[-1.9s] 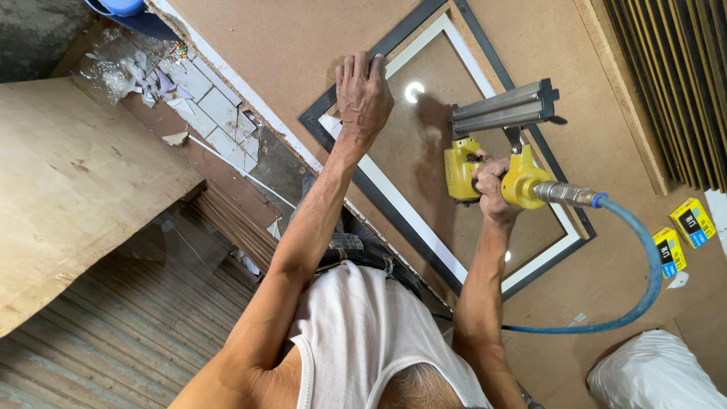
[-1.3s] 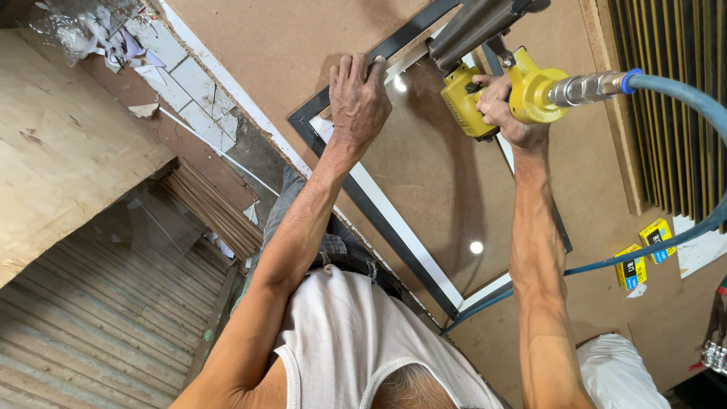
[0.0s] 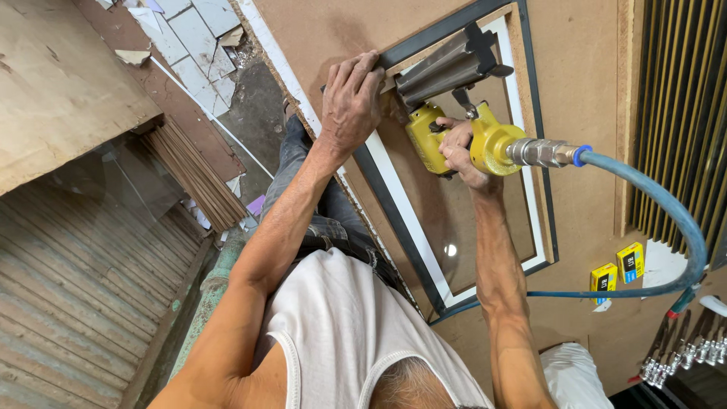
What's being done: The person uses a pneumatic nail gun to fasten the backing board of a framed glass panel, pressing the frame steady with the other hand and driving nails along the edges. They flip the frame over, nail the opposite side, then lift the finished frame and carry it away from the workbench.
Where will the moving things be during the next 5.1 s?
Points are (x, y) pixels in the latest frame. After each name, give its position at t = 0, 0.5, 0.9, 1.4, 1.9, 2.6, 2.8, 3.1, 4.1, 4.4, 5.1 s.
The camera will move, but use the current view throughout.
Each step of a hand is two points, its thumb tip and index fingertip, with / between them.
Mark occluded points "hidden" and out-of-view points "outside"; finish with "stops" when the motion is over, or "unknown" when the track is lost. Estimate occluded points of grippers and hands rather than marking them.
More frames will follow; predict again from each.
yellow pneumatic nail gun: (454, 117) (457, 121) (478, 250) (456, 336) (459, 324) (458, 347) (464, 353) (465, 353) (457, 353) stops
black and white framed glass panel: (449, 168) (449, 168) (456, 167) (446, 90) (658, 211) (483, 162) (484, 172) (469, 168) stops
short wooden strip: (415, 59) (418, 59) (507, 274) stops
long wooden strip: (622, 119) (622, 119) (622, 119) (622, 119) (622, 119) (622, 119) (622, 119) (622, 119) (543, 125) (535, 115) (508, 130)
left hand: (376, 83)/(377, 69) (378, 84)/(378, 71) (378, 75)/(389, 51) outside (646, 179)/(654, 198) (501, 101)/(525, 92) (517, 104)/(551, 89) (564, 106)/(569, 98) (546, 137)/(559, 136) (536, 131)/(547, 129) (509, 145)/(515, 146)
right hand: (452, 146)/(457, 151) (455, 154)/(461, 155) (466, 265)/(478, 266) (445, 337)/(448, 341) (444, 323)/(452, 326) (451, 346)/(460, 351) (460, 354)/(469, 361) (461, 359)/(474, 366) (453, 360)/(459, 365) (452, 360)/(462, 364) (450, 363)/(464, 368)

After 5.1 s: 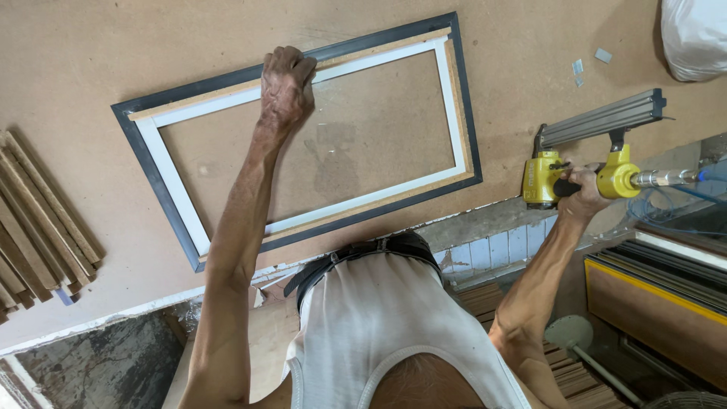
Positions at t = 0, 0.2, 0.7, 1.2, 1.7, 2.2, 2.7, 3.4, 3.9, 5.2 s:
yellow pneumatic nail gun: (582, 159) (582, 161) (583, 159) (487, 97) (473, 84) (454, 95) (386, 98) (373, 112) (277, 123) (316, 88)
long wooden strip: (292, 73) (292, 75) (293, 77) (283, 78) (277, 84) (274, 82) (246, 72) (235, 82) (188, 83) (162, 186)
left hand: (309, 72)/(311, 64) (317, 70)/(317, 64) (370, 53)/(374, 50) (376, 59)/(379, 55) (378, 61)/(385, 55) (377, 65)/(385, 52) (301, 76)/(305, 70) (294, 72)/(298, 53) (234, 101)/(230, 82) unknown
right hand: (583, 173)/(602, 156) (584, 176)/(600, 158) (583, 176)/(597, 168) (485, 121)/(496, 110) (472, 104)/(479, 95) (455, 120)/(462, 109) (387, 121)/(390, 114) (374, 136)/(379, 122) (282, 145)/(285, 134) (329, 98)/(330, 78)

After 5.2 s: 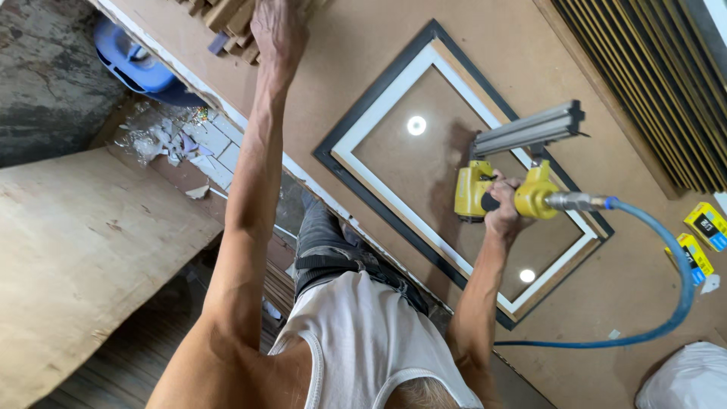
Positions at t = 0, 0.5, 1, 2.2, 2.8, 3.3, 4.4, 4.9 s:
yellow pneumatic nail gun: (505, 173) (501, 169) (504, 170) (482, 89) (441, 129) (415, 142) (573, 368) (561, 359)
black and white framed glass panel: (460, 182) (460, 182) (460, 182) (460, 182) (460, 182) (460, 182) (467, 180) (507, 202)
short wooden strip: (304, 11) (325, 37) (389, 92) (388, 90) (372, 103) (355, 109) (479, 138) (479, 138)
right hand: (504, 186)/(520, 180) (495, 178)/(508, 163) (496, 190)/(502, 189) (487, 113)/(495, 110) (454, 158)/(459, 154) (434, 166)/(436, 163) (585, 392)/(577, 391) (463, 334)/(457, 318)

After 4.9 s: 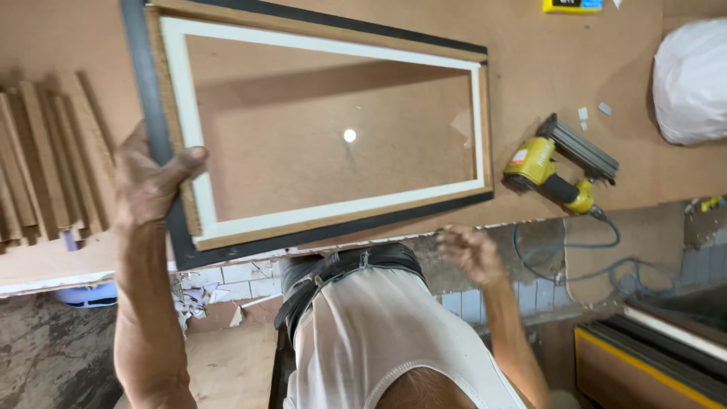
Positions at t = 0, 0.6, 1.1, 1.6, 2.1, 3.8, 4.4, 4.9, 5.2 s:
black and white framed glass panel: (335, 127) (248, 142) outside outside outside hidden hidden hidden hidden
black and white framed glass panel: hidden hidden outside outside outside outside (302, 80) (339, 154) (339, 154)
left hand: (202, 150)/(186, 137) (76, 175)/(36, 149) outside outside outside outside (122, 124)/(116, 140) (186, 152)/(175, 157) (286, 15)/(283, 1)
right hand: (472, 232)/(456, 224) (372, 195)/(371, 191) outside outside outside outside (473, 149)/(482, 147) (517, 209)/(516, 207) (564, 192)/(564, 183)

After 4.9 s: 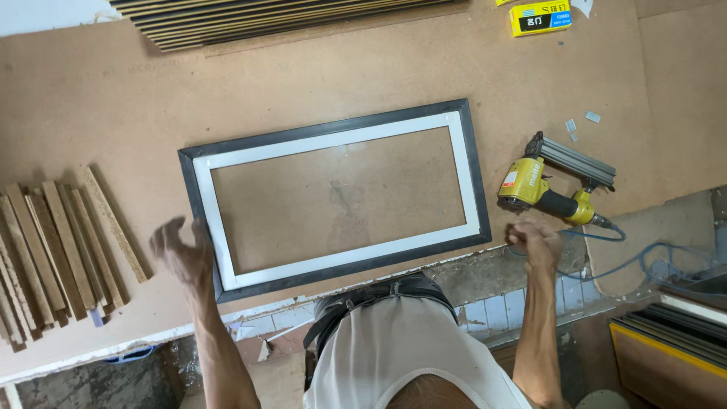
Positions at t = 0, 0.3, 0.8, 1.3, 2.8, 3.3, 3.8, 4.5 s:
yellow pneumatic nail gun: (557, 184) (553, 180) (565, 173) (554, 161) (531, 154) stops
long wooden strip: (335, 31) (335, 31) (336, 43) (332, 76) (333, 91) (330, 146) stops
left hand: (196, 216)/(186, 221) (272, 79)/(267, 67) (296, 53)/(285, 47) (293, 95)/(285, 80) (337, 91)/(339, 89) (345, 147)/(346, 138) (348, 145)/(344, 131) (388, 134)/(392, 125)
right hand: (521, 224)/(521, 220) (566, 201)/(566, 192) (585, 188)/(593, 185) (576, 171)/(581, 175) (534, 176)/(544, 165) (536, 178)/(542, 174) (538, 175)/(548, 165) (545, 178)/(556, 168)

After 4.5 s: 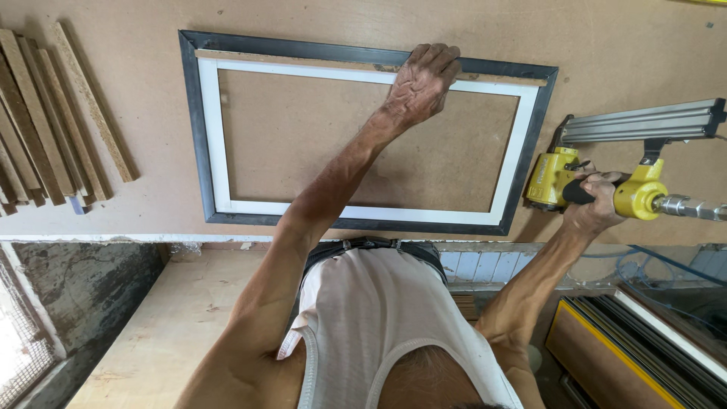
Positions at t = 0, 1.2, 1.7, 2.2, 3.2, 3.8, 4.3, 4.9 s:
yellow pneumatic nail gun: (602, 165) (565, 161) (545, 152) (542, 151) (468, 134) (407, 132) (352, 122) (356, 130)
long wooden strip: (373, 67) (371, 68) (349, 74) (346, 76) (357, 67) (361, 64) stops
left hand: (444, 74)/(452, 64) (442, 78)/(464, 57) (448, 80)/(452, 76) (448, 80)/(453, 79) (390, 70)/(389, 66) (315, 67)/(313, 53) (294, 62)/(302, 46) (304, 69)/(312, 51)
right hand: (596, 185)/(613, 179) (559, 191)/(577, 179) (536, 170)/(548, 161) (537, 169)/(557, 148) (461, 154)/(468, 153) (398, 155)/(410, 144) (347, 145)/(357, 132) (353, 156)/(361, 146)

